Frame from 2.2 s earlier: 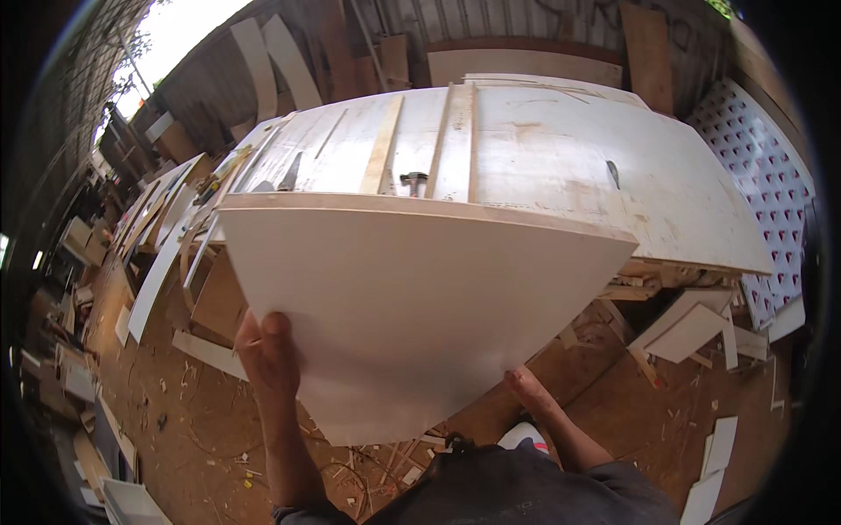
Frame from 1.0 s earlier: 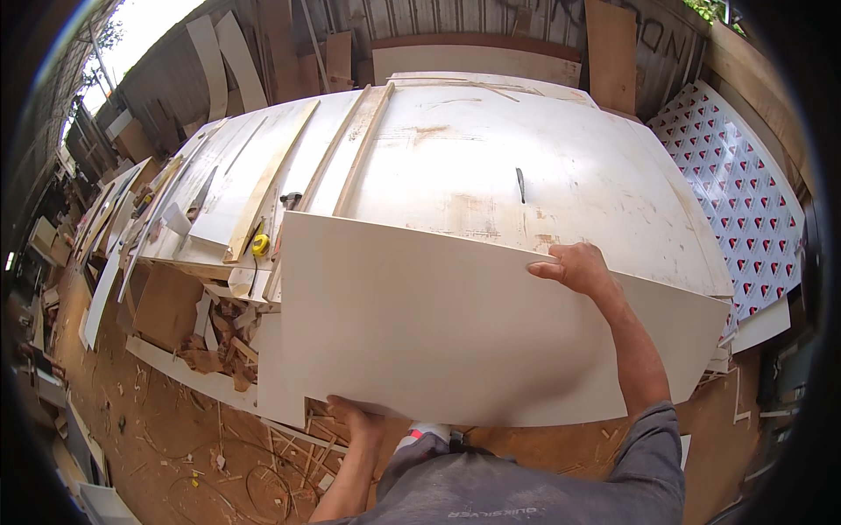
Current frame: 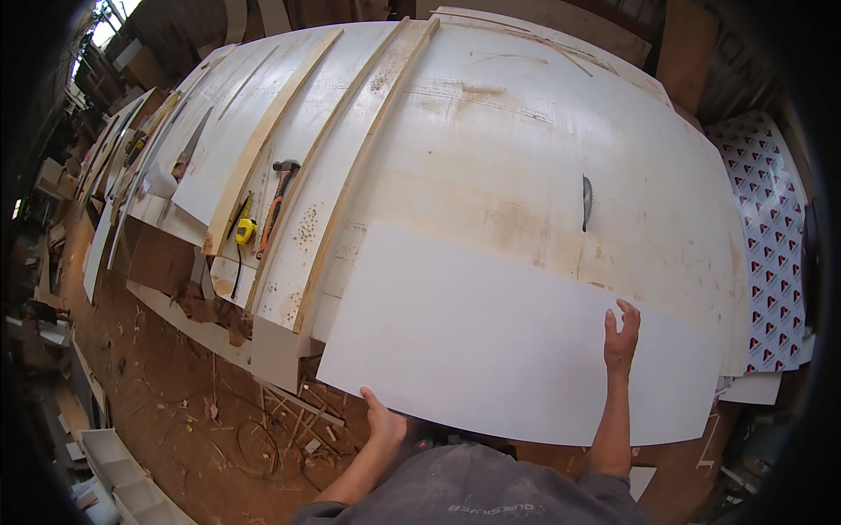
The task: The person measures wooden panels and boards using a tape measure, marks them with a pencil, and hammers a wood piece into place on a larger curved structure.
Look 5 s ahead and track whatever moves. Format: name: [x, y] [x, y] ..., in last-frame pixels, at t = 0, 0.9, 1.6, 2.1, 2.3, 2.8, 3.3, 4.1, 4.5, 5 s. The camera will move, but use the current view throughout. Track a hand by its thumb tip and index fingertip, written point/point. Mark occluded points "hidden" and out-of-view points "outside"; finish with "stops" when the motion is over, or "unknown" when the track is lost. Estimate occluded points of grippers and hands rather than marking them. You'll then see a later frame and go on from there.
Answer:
white rectangular panel: [519, 341] [533, 326] stops
yellow tape measure: [244, 231] [244, 231] [256, 223] [254, 204] [365, 246] [524, 304] [550, 313] [637, 258] stops
left hand: [362, 387]/[383, 377] [365, 347]/[373, 347] [267, 228]/[251, 214] [268, 210]/[249, 184] [383, 274]/[361, 219] [521, 306]/[515, 278] [497, 218]/[502, 228] [434, 224]/[422, 208] [432, 223]/[420, 206] unknown
right hand: [611, 313]/[620, 301] [644, 410]/[632, 399] [544, 438]/[553, 438] [435, 354]/[441, 341] [395, 255]/[394, 232] [533, 282]/[504, 289] [532, 329]/[531, 294] [633, 272]/[627, 251] [632, 267]/[626, 246] [630, 265]/[625, 244]

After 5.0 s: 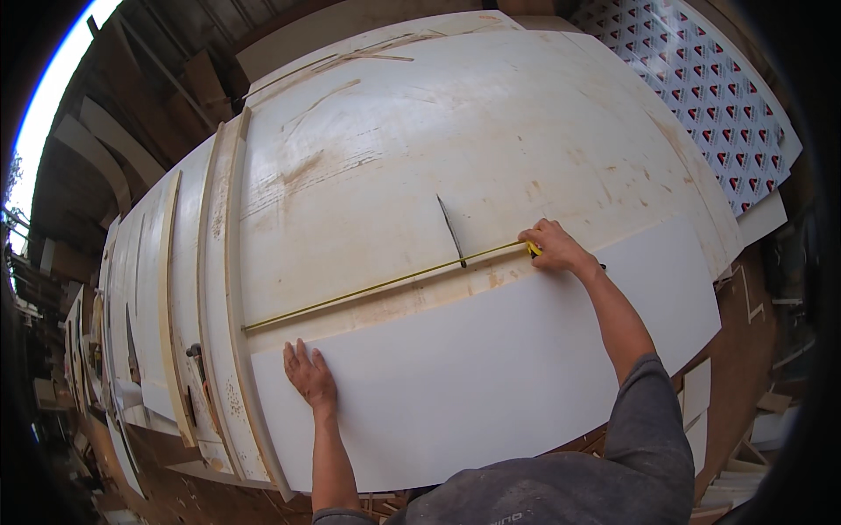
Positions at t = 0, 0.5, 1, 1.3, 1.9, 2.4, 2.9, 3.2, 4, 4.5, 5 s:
white rectangular panel: [493, 374] [493, 374] [493, 374] [493, 374] [493, 374] [493, 374] [493, 374] [493, 374] [463, 356] [459, 351] [476, 356]
yellow tape measure: [534, 249] [534, 249] [534, 248] [533, 248] [536, 247] [513, 347] [244, 464] [193, 419] [201, 421] stops

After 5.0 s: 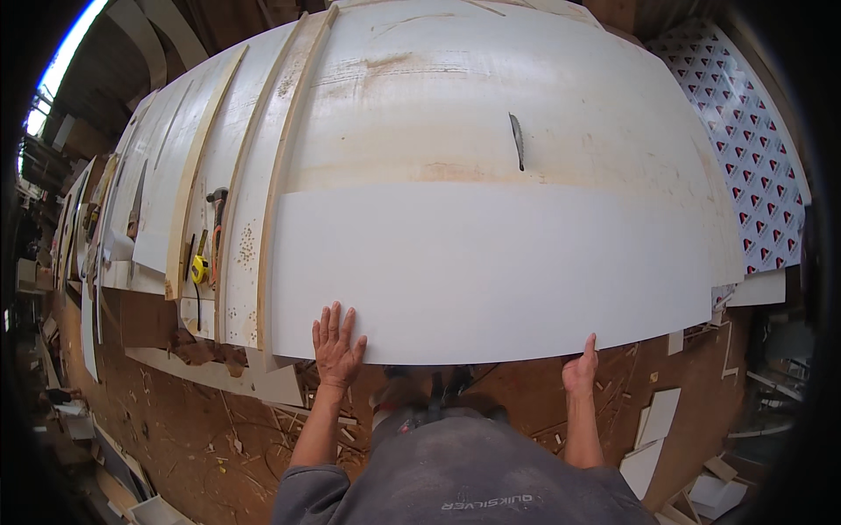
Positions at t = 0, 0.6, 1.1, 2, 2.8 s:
white rectangular panel: [497, 273] [491, 278] [486, 287] [515, 298] [584, 263]
left hand: [364, 336]/[352, 310] [312, 366]/[299, 349] [306, 388]/[303, 369] [320, 398]/[310, 386] [594, 213]/[572, 204]
right hand: [594, 334]/[584, 326] [627, 325]/[619, 324] [643, 323]/[634, 320] [611, 353]/[602, 352] [592, 350]/[573, 350]

